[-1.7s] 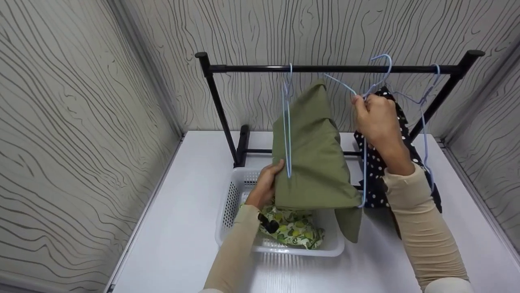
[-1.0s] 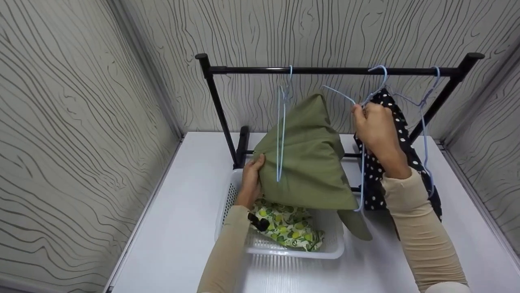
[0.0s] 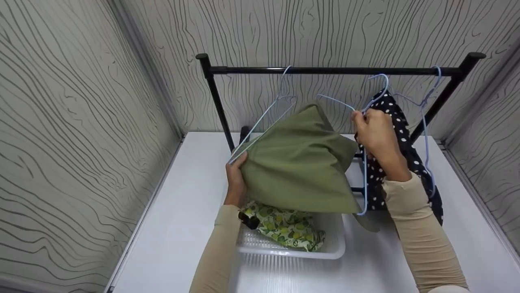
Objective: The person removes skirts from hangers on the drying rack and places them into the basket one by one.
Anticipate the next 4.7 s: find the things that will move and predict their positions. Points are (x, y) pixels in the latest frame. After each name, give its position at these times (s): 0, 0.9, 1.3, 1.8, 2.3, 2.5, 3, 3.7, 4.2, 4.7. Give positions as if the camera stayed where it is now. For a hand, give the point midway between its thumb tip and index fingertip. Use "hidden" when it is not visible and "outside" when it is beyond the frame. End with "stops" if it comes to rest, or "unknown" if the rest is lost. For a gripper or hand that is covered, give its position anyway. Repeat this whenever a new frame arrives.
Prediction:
olive green skirt: (301, 165) (298, 163) (296, 161) (286, 183) (271, 188) (268, 187) (263, 186) (260, 186) (263, 189) (271, 195)
light blue wire hanger: (362, 135) (364, 136) (365, 136) (363, 137) (363, 137) (362, 136) (361, 133) (357, 129) (354, 123) (350, 121)
left hand: (253, 153) (242, 157) (241, 156) (230, 154) (238, 149) (237, 147) (239, 141) (243, 138) (256, 142) (272, 151)
right hand: (362, 125) (363, 124) (365, 126) (374, 128) (373, 125) (371, 124) (368, 120) (366, 115) (361, 109) (359, 106)

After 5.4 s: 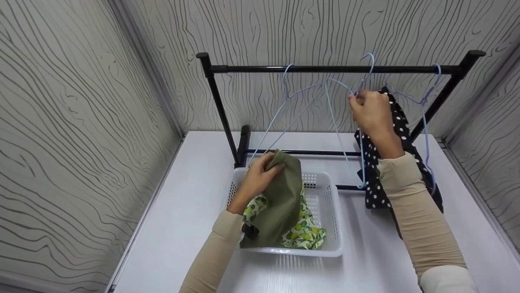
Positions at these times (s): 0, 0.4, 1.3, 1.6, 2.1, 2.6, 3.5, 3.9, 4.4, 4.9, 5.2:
olive green skirt: (278, 199) (282, 203) (290, 213) (290, 215) (290, 216) (290, 217) (290, 209) stops
left hand: (291, 168) (296, 177) (304, 209) (304, 213) (303, 219) (306, 216) (291, 188) (271, 174) (250, 158) (234, 142) (228, 135)
right hand: (357, 107) (354, 106) (350, 109) (350, 109) (350, 112) (350, 114) (366, 104) (378, 102) (400, 103) (420, 107) (427, 111)

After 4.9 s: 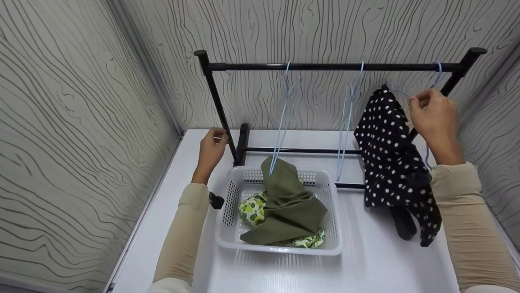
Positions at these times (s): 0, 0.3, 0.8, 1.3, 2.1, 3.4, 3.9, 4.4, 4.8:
navy polka dot skirt: (392, 156) (392, 156) (389, 156) (388, 155) (376, 153) (370, 151) (369, 151) (364, 151) (363, 150)
lavender blue wire hanger: (421, 114) (420, 114) (418, 113) (413, 113) (401, 116) (390, 112) (389, 111) (384, 112) (379, 109)
left hand: (233, 141) (227, 133) (230, 122) (231, 120) (232, 122) (233, 123) (232, 123) (237, 131) (260, 140)
right hand: (421, 105) (427, 109) (423, 110) (419, 113) (407, 116) (397, 106) (394, 105) (386, 101) (382, 98)

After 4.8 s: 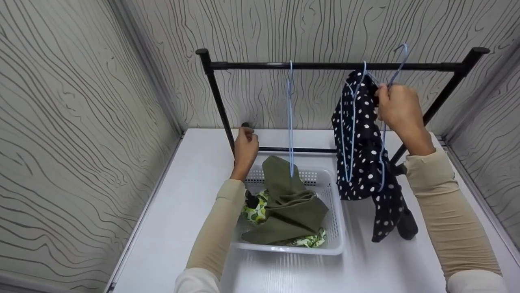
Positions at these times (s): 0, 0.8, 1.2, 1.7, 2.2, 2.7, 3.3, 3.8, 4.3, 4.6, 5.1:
navy polka dot skirt: (364, 150) (357, 147) (352, 146) (349, 146) (340, 149) (335, 149) (329, 152) (326, 154) (317, 156) (311, 157) (306, 158)
lavender blue wire hanger: (383, 108) (376, 107) (371, 105) (368, 104) (362, 105) (359, 108) (360, 111) (360, 113) (360, 117) (357, 120) (355, 124)
left hand: (260, 139) (298, 158) (306, 162) (311, 165) (315, 161) (313, 159) (311, 158) (304, 159) (289, 156) (282, 156) (274, 155)
right hand: (383, 98) (373, 94) (368, 92) (366, 92) (360, 89) (356, 90) (354, 92) (356, 102) (358, 106) (357, 109) (354, 114)

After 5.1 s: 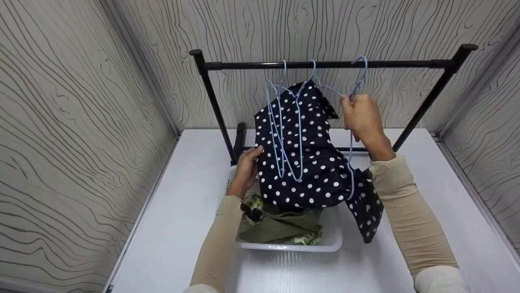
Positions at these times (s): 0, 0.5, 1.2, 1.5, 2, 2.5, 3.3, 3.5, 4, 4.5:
lavender blue wire hanger: (349, 122) (350, 124) (349, 127) (350, 127) (353, 128) (355, 129) (356, 130) (356, 130) (356, 130) (361, 130)
left hand: (270, 155) (266, 156) (257, 156) (255, 156) (250, 156) (250, 152) (245, 153) (248, 152) stops
right hand: (348, 112) (349, 116) (346, 116) (349, 121) (353, 121) (357, 123) (358, 123) (357, 124) (355, 123) (359, 120)

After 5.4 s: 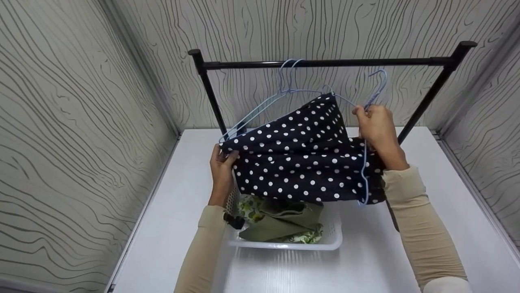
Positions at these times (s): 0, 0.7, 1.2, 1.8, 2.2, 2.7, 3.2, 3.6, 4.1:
navy polka dot skirt: (301, 158) (295, 156) (279, 167) (267, 164) (261, 168) (260, 174) (261, 180) (272, 188) (271, 187)
left hand: (241, 153) (230, 152) (218, 147) (209, 139) (208, 135) (212, 130) (222, 122) (231, 118) (228, 128)
right hand: (361, 119) (368, 121) (372, 118) (377, 118) (374, 114) (372, 116) stops

